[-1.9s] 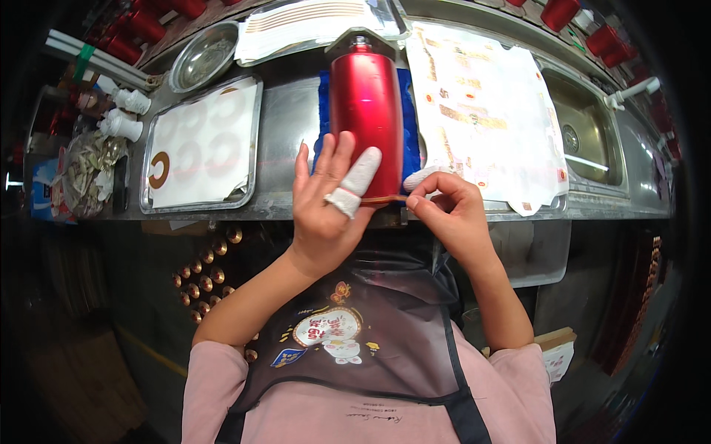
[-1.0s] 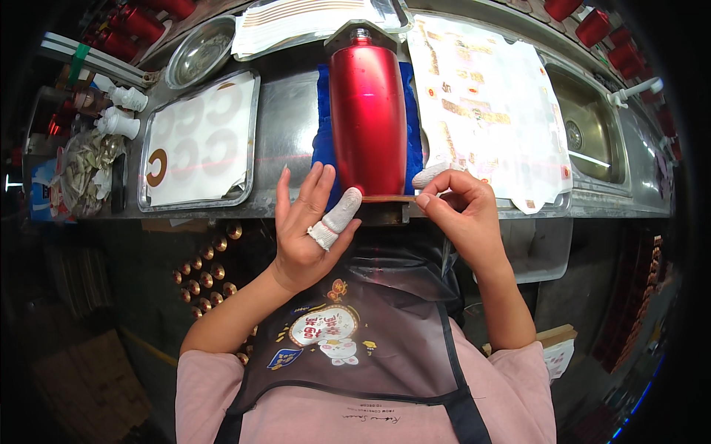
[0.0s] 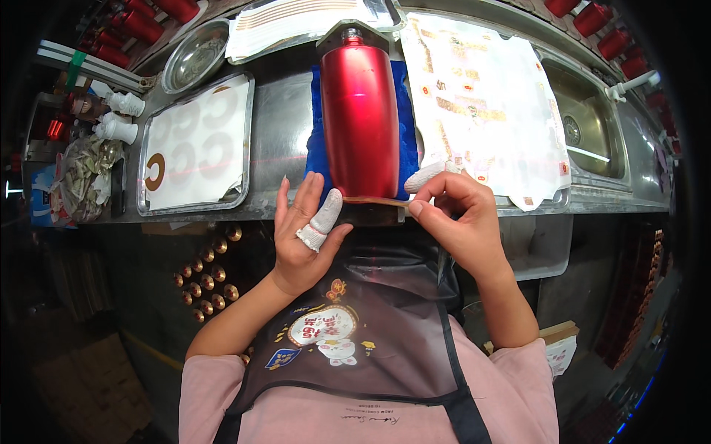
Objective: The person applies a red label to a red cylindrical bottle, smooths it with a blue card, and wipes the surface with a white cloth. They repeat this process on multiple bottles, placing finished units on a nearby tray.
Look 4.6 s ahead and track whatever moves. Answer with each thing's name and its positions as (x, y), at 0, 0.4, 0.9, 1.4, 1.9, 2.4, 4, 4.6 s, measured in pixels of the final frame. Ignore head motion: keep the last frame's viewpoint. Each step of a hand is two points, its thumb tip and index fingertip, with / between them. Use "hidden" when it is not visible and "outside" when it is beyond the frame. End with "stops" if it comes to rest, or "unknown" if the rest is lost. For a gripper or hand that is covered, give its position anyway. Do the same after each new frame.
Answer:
dark blue scraper card: (440, 239) (445, 238) (428, 244) (431, 246) (431, 245) (416, 254) hidden (387, 246)
left hand: (344, 227)/(341, 194) (350, 219)/(362, 195) (360, 202)/(340, 152) (341, 225)/(338, 192) (351, 216)/(369, 194) (358, 204)/(341, 155) (343, 193)/(317, 140) (344, 193)/(313, 137)
right hand: (414, 205)/(422, 206) (416, 197)/(422, 200) (400, 200)/(406, 200) (406, 200)/(410, 202) (405, 197)/(409, 196) (399, 202)/(400, 195) (356, 198)/(384, 160) (385, 190)/(383, 164)

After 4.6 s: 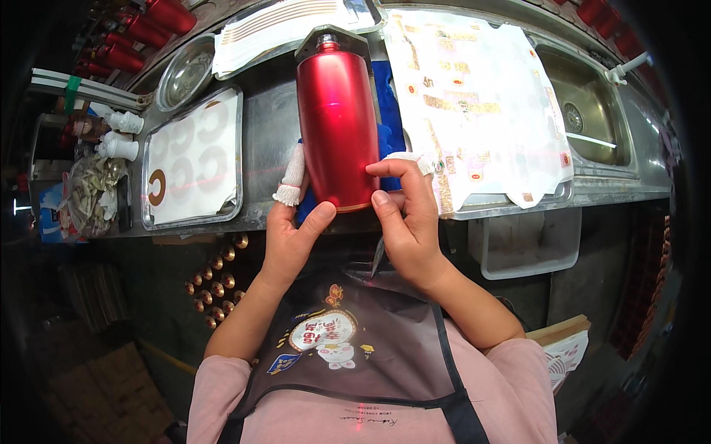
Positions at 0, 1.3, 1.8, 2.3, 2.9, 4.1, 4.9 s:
dark blue scraper card: (379, 253) (367, 250) (370, 250) (389, 251) (398, 245) hidden (535, 108)
left hand: (333, 202)/(302, 147) (344, 239)/(341, 201) (338, 237)/(344, 201) (351, 223)/(367, 194) (365, 190)/(347, 138) (341, 208)/(304, 155) (353, 226)/(308, 150)
right hand: (375, 196)/(371, 170) (359, 199)/(371, 163) (366, 194)/(368, 163) (393, 193)/(385, 170) (381, 234)/(370, 217) (392, 206)/(373, 185) (531, 69)/(528, 60)

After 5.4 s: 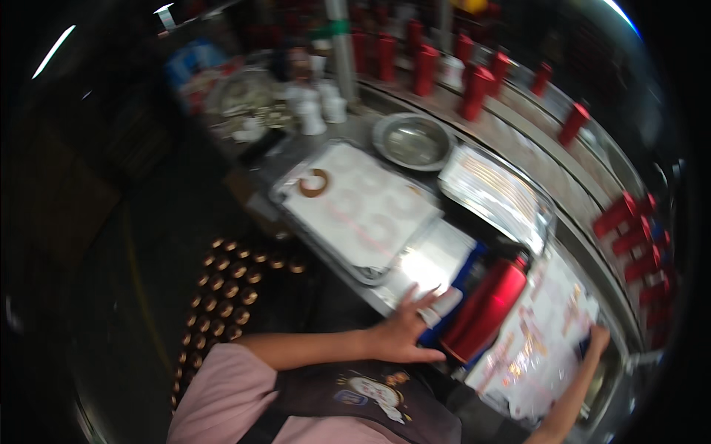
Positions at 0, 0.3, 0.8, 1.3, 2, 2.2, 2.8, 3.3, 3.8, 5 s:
gold-lettered label decal: (569, 316) (570, 315) (571, 312) (534, 356) (486, 309) stops
dark blue scraper card: (583, 347) (585, 345) (590, 339) (556, 416) (522, 322) (503, 360) (491, 367) (489, 365) (486, 364) hidden
left hand: (438, 357)/(454, 315) (453, 352)/(460, 319) (443, 362)/(467, 300) (470, 313)/(486, 260) (455, 316)/(467, 282) (446, 327)/(456, 265) (454, 329)/(470, 270) (452, 326)/(468, 268) (462, 342)/(493, 302) (461, 335)/(488, 286)

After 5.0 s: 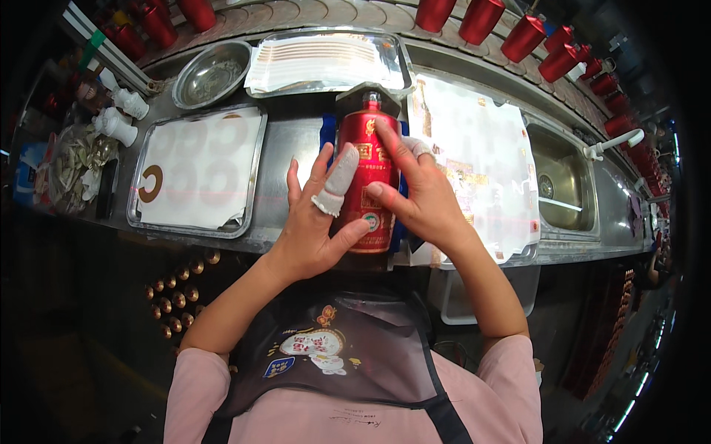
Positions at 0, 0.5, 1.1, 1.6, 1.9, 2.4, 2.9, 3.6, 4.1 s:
left hand: (364, 225)/(353, 157) (351, 216)/(329, 147) (355, 220)/(331, 146) (370, 232)/(363, 161) (372, 229)/(365, 159) (369, 231)/(362, 160) (367, 225)/(356, 153) (355, 217)/(339, 146) (353, 221)/(334, 144)
right hand: (370, 190)/(380, 126) (383, 219)/(392, 153) (383, 215)/(387, 151) (376, 210)/(380, 144) (375, 192)/(379, 132) (371, 199)/(376, 134) (372, 195)/(376, 130) (379, 225)/(388, 157) (388, 223)/(399, 153)

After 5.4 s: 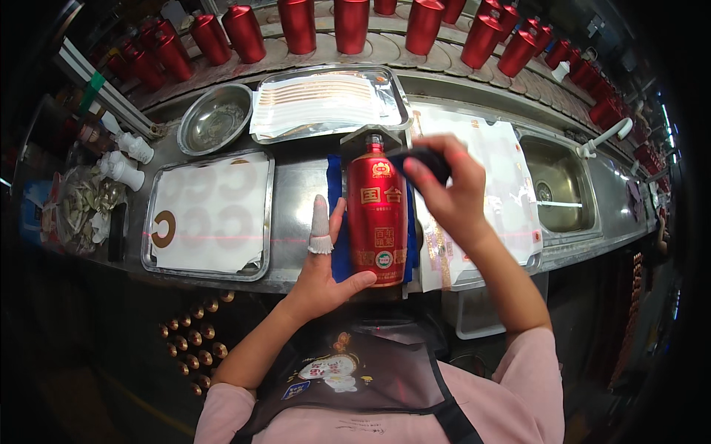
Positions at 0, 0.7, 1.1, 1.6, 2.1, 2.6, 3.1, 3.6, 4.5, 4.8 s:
gold-lettered label decal: (382, 222) (382, 222) (382, 222) (382, 222) (363, 217) (360, 220) (385, 220) (391, 225) (384, 230) (384, 230)
dark blue scraper card: (421, 164) (424, 153) (397, 242) (400, 168) (379, 258) (428, 250) (429, 253) (398, 272) (394, 293) (393, 299)
left hand: (373, 279)/(329, 200) (366, 273)/(333, 202) (344, 280)/(320, 214) (385, 286)/(356, 206) (368, 286)/(338, 207) (372, 282)/(349, 207) (375, 277)/(358, 213) (386, 283)/(370, 223) (361, 289)/(311, 234) (368, 293)/(338, 236)
right hand: (394, 154)/(402, 133) (404, 179)/(410, 164) (398, 271)/(396, 268) (395, 180)/(403, 168) (374, 261)/(388, 243) (420, 239)/(430, 230) (428, 239)/(443, 224) (380, 268)/(393, 249) (364, 277)/(338, 274) (404, 290)/(399, 283)

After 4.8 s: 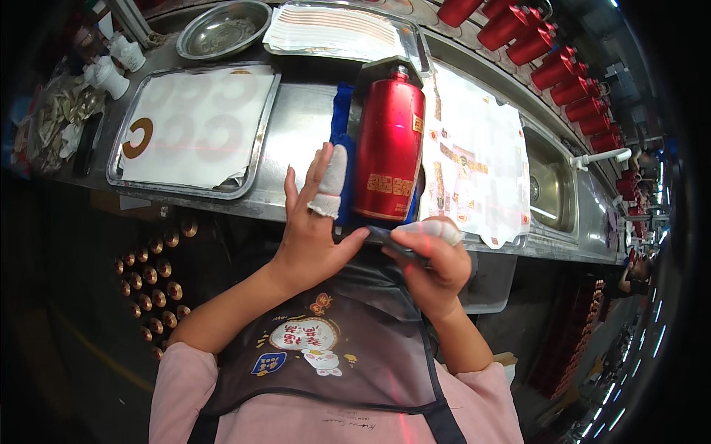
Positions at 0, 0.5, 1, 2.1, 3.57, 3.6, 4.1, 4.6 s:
red cylindrical bottle: (390, 147) (391, 145) (392, 145) (383, 144) (386, 141) (386, 141) (390, 144) (136, 340)
thin gold decal strip: (379, 216) (366, 217) (378, 221) (371, 219) (373, 202) (373, 202) (374, 219) hidden
gold-lettered label decal: (412, 155) (417, 152) (416, 149) (370, 143) (368, 139) (368, 139) (378, 150) (165, 348)
dark blue scraper card: (391, 242) (406, 218) (412, 181) (412, 191) (440, 173) (441, 180) hidden hidden
left hand: (359, 234)/(343, 159) (376, 223)/(379, 154) (375, 226)/(361, 141) (363, 224)/(352, 137) (287, 41)/(299, 45) (298, 42)/(309, 48) (377, 61)/(375, 68) (116, 335)/(109, 330)
right hand: (403, 236)/(403, 223) (400, 220)/(407, 204) (410, 168)/(418, 156) (403, 201)/(412, 191) (438, 170)/(444, 157) (437, 176)/(440, 166) (384, 223)/(422, 162) (282, 279)/(232, 231)

